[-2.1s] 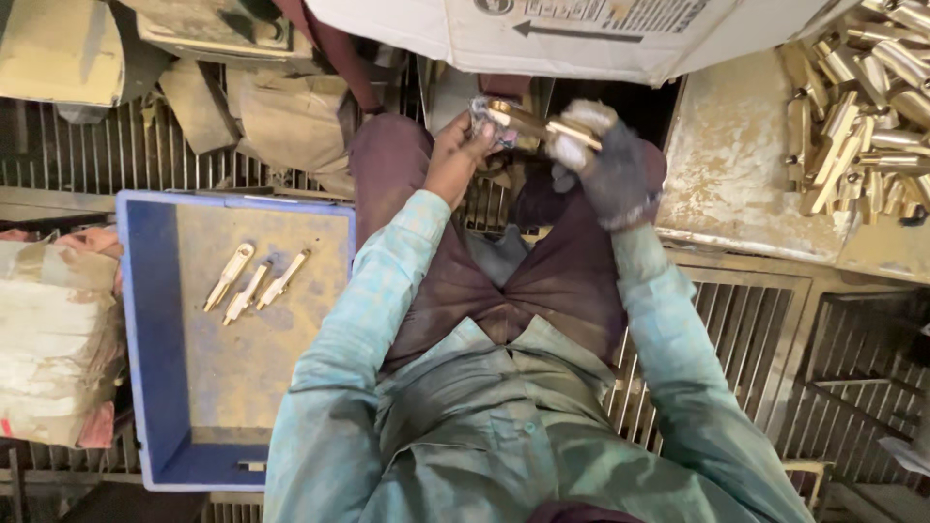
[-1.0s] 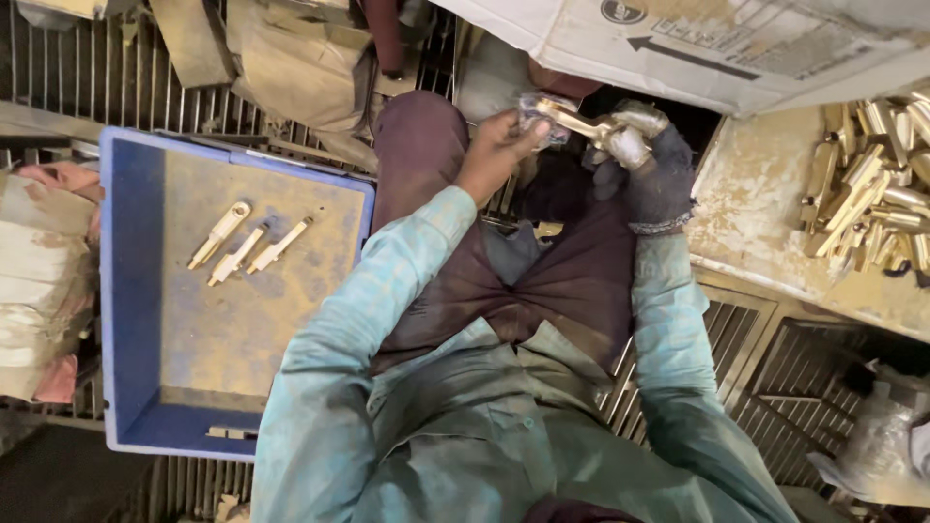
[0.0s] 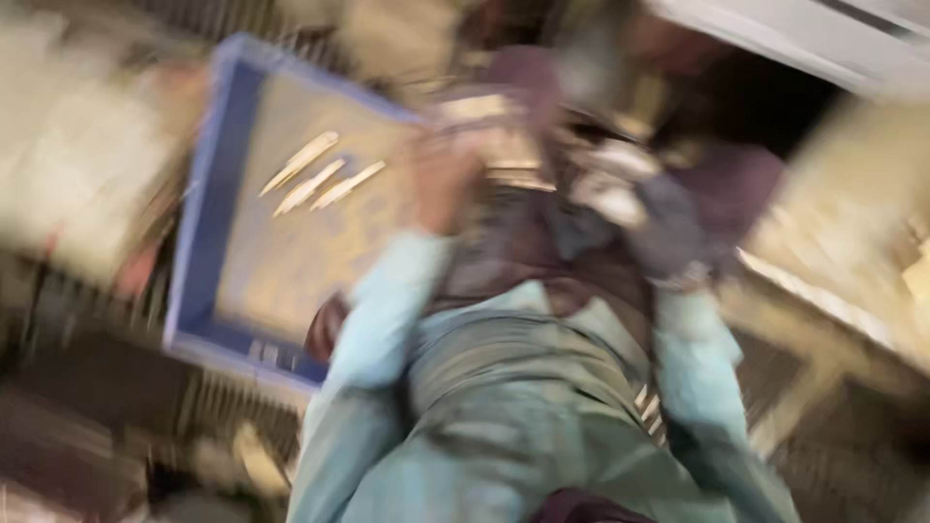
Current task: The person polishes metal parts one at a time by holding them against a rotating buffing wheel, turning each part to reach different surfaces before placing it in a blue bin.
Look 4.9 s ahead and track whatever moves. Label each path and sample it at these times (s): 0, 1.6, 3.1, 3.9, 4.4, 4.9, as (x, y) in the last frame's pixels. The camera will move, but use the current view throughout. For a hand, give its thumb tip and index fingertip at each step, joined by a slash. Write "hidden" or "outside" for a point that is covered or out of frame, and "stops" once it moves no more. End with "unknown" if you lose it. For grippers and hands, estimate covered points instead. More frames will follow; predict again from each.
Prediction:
brass rod-shaped part: (477, 110) (315, 209) stops
brass rod-shaped part: hidden (832, 163) (620, 71) (642, 53) (639, 125) (621, 66)
small frayed cloth pad: (468, 116) (575, 137) (618, 47) (610, 50) (622, 114) (617, 40)
left hand: (476, 161)/(478, 165) (563, 157)/(563, 136) (625, 51)/(625, 49) (609, 41)/(616, 49) (635, 137)/(619, 99) (622, 46)/(623, 34)
right hand: (610, 205)/(603, 176) outside (588, 110)/(587, 98) (642, 59)/(617, 73) (601, 171)/(636, 111) (584, 114)/(591, 78)

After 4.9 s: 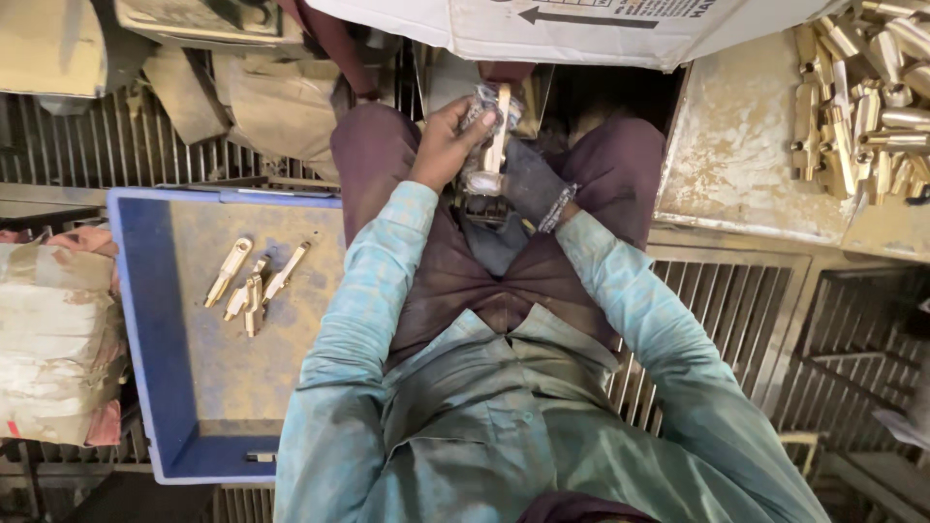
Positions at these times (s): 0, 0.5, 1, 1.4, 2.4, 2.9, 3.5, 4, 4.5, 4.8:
brass rod-shaped part: (497, 134) (489, 127) (489, 114) (508, 208) (488, 91) (494, 97) (511, 163) (509, 92) (496, 98) (506, 93)
small frayed cloth pad: (488, 112) (476, 102) (473, 104) (473, 173) (431, 62) (441, 99) (455, 156) (455, 73) (444, 69) (439, 66)
left hand: (492, 117)/(493, 105) (485, 98)/(490, 100) (469, 95)/(479, 103) (483, 183)/(479, 158) (452, 54)/(450, 45) (448, 61)/(433, 70) (463, 186)/(446, 131) (462, 92)/(449, 60) (440, 63)/(425, 49) (449, 73)/(441, 61)
right hand: (473, 183)/(474, 148) (473, 157)/(466, 149) (476, 118)/(463, 130) (505, 261)/(501, 194) (488, 101)/(485, 98) (487, 91)/(487, 100) (546, 186)/(562, 142) (534, 125)/(529, 95) (501, 96)/(495, 102) (531, 106)/(519, 90)

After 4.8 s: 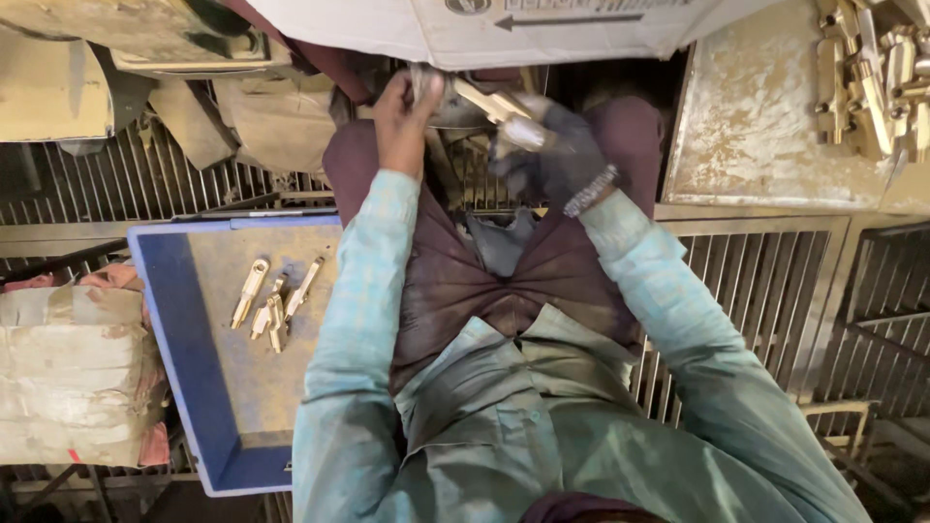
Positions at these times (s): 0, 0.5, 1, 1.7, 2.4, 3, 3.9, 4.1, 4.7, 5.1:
brass rod-shaped part: (494, 106) (526, 103) (515, 98) (523, 96) (506, 108) (508, 84) hidden hidden (521, 128) (530, 151)
small frayed cloth pad: (426, 83) (459, 113) (462, 106) (456, 103) (448, 103) (444, 100) (454, 110) (451, 100) (456, 123) (463, 139)
left hand: (437, 89)/(429, 76) (458, 136)/(452, 105) (458, 93)/(460, 90) (457, 129)/(445, 90) (447, 92)/(446, 83) (454, 114)/(444, 83) (454, 97)/(450, 99) (450, 94)/(441, 93) (458, 142)/(458, 118) (458, 163)/(454, 119)
right hand: (518, 123)/(506, 104) (563, 130)/(566, 93) (565, 101)/(564, 77) (552, 119)/(569, 74) (556, 102)/(548, 77) (537, 110)/(537, 87) (551, 96)/(545, 72) (550, 106)/(546, 81) (540, 166)/(557, 131) (542, 188)/(569, 142)

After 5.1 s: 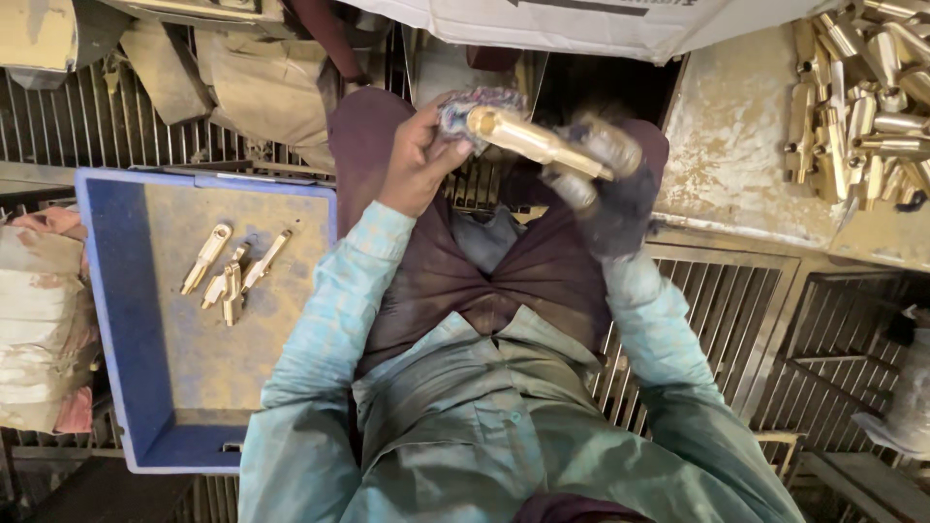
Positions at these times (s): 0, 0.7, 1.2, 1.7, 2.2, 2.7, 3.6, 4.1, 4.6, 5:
brass rod-shaped part: (535, 144) (530, 99) (513, 130) (228, 193) (231, 265) stops
brass rod-shaped part: hidden hidden hidden hidden hidden (805, 141) (541, 143) (519, 127) (517, 132) (411, 195)
small frayed cloth pad: (477, 118) (484, 94) (460, 120) (238, 198) (357, 187) (478, 175) (541, 109) (518, 102) (511, 118) (382, 166)
left hand: (470, 142)/(469, 96) (483, 88)/(490, 85) (456, 144)/(460, 113) (286, 218)/(262, 199) (344, 227)/(322, 210) (458, 182)/(465, 167) (523, 130)/(527, 100) (517, 105)/(519, 96) (489, 114)/(493, 115) (368, 169)/(375, 165)
right hand: (555, 172)/(588, 128) (575, 112)/(563, 90) (535, 170)/(554, 131) (583, 231)/(596, 172) (877, 132)/(887, 123) (806, 162)/(828, 137) (519, 203)/(511, 175) (498, 170)/(504, 145) (513, 142)/(500, 148) (535, 185)/(532, 167)

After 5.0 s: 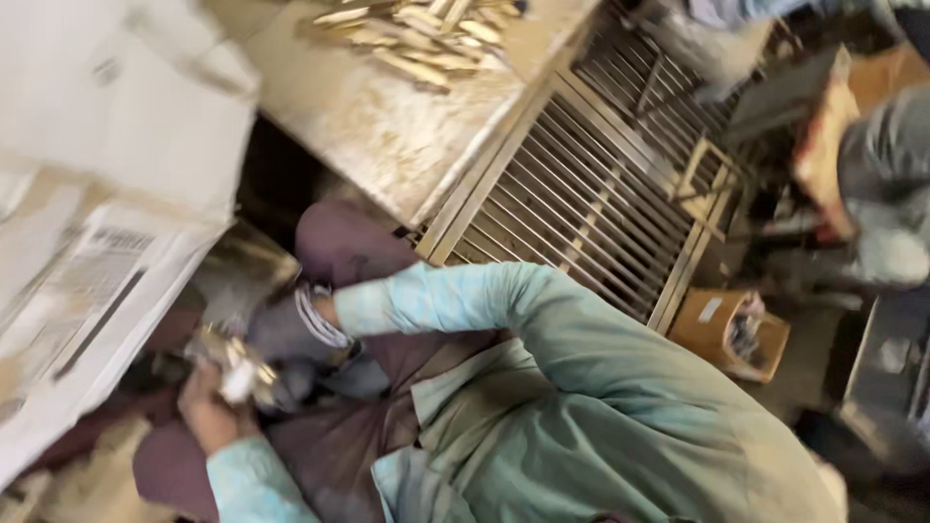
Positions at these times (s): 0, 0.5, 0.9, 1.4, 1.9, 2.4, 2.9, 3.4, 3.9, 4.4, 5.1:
brass rod-shaped part: (241, 363) (301, 275) (273, 289) (273, 238) (265, 232) (252, 223) (302, 297) (238, 220) (240, 205) (238, 203) (271, 230)
small frayed cloth pad: (212, 349) (279, 286) (235, 282) (251, 221) (251, 214) (248, 212) (257, 308) (170, 220) hidden hidden (218, 269)
left hand: (200, 365)/(207, 352) (297, 276)/(270, 282) (259, 287)/(239, 265) (255, 228)/(251, 216) (244, 209)/(251, 201) (239, 220)/(246, 210) (270, 309)/(252, 298) (177, 214)/(166, 202) (194, 208)/(167, 204) (191, 196)/(186, 196) (243, 294)/(200, 263)
right hand: (312, 285)/(305, 266) (341, 313)/(322, 265) (348, 282)/(324, 240) (283, 283)/(270, 258) (254, 266)/(253, 261) (239, 267)/(226, 264) (337, 336)/(309, 283) (242, 245)/(236, 229) (219, 221)/(229, 223) (240, 225)/(242, 224) (307, 229)/(282, 186)

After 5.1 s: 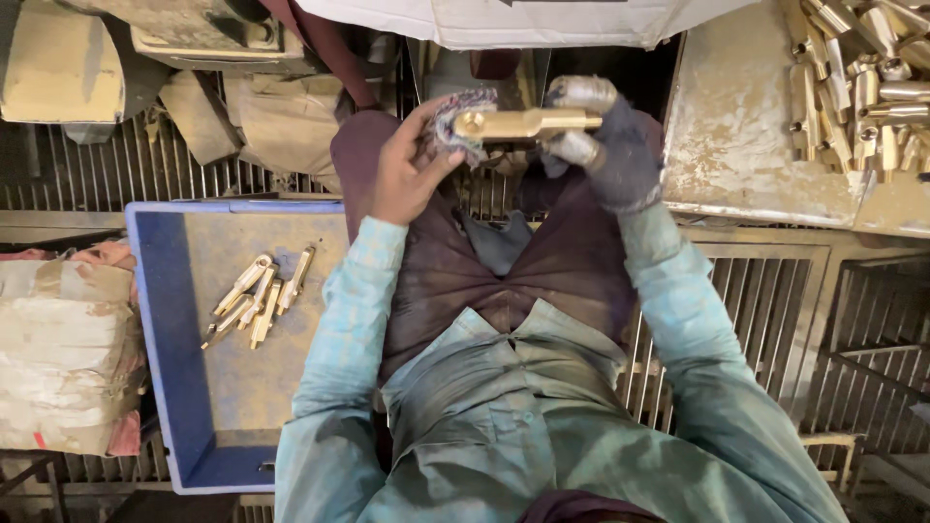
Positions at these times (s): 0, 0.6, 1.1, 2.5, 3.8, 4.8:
brass rod-shaped part: (523, 123) (510, 88) (506, 88) (501, 88) (505, 86) (520, 105)
small frayed cloth pad: (458, 123) (467, 98) (462, 100) (454, 96) (461, 100) (465, 98)
left hand: (460, 154)/(449, 110) (468, 86)/(465, 84) (465, 94)/(462, 85) (453, 82)/(450, 86) (461, 90)/(459, 89) (466, 118)/(462, 94)
right hand: (556, 140)/(565, 96) (555, 89)/(556, 66) (551, 104)/(538, 88) (548, 87)/(545, 69) (554, 88)/(547, 65) (542, 127)/(551, 96)

